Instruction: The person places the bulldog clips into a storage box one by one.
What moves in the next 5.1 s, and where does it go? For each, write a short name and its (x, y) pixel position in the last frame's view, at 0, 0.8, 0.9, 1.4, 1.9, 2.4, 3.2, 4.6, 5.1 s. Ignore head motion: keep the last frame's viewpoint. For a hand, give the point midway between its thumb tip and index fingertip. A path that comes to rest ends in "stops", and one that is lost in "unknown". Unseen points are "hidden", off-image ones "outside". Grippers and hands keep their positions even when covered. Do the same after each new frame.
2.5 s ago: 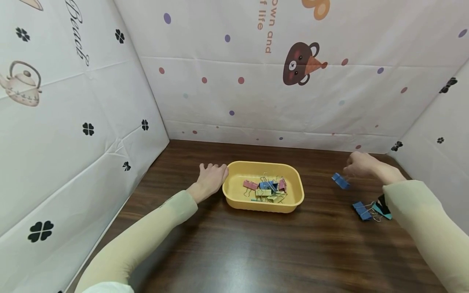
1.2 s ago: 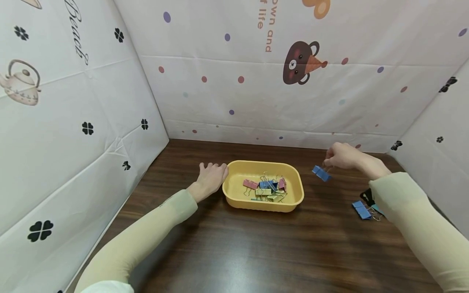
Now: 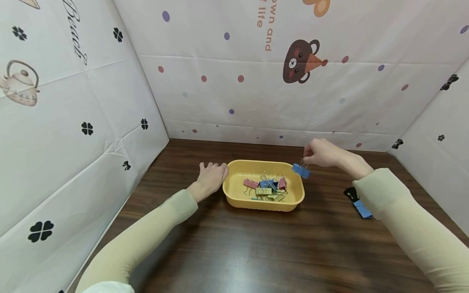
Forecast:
blue bulldog clip: (301, 171) (283, 172) (280, 173) (270, 175) (261, 177) (238, 186) stops
right hand: (309, 162) (290, 163) (287, 164) (277, 166) (267, 169) (265, 168) (313, 156) unknown

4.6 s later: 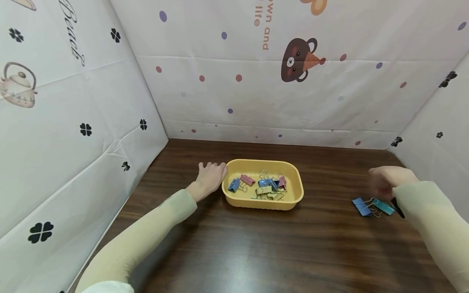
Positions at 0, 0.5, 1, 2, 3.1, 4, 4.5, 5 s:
blue bulldog clip: (361, 207) (361, 207) (360, 205) (346, 187) (328, 178) (312, 171) (301, 170) (292, 172)

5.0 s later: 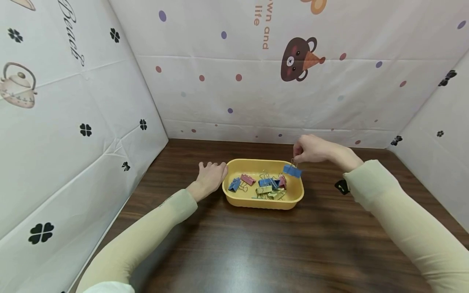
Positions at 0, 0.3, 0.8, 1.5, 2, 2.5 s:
blue bulldog clip: (292, 171) (287, 170) (281, 170) (276, 169) (275, 170) (276, 182)
right hand: (299, 161) (294, 161) (287, 159) (281, 159) stops

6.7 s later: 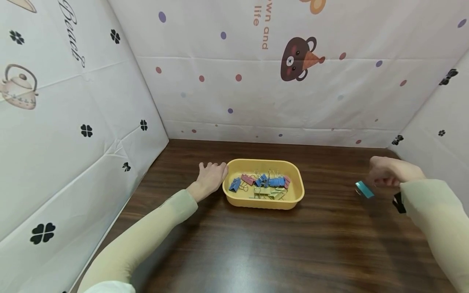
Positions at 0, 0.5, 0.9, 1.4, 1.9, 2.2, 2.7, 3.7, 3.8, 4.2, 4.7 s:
teal bulldog clip: (364, 189) (357, 184) (351, 180) (341, 176) (334, 171) (330, 170) (323, 169) (303, 168) (301, 167) (294, 168) hidden
right hand: (384, 180) (373, 177) (362, 174) (351, 169) (344, 165) (339, 163) (330, 162) (310, 160) (308, 160) (301, 161) unknown

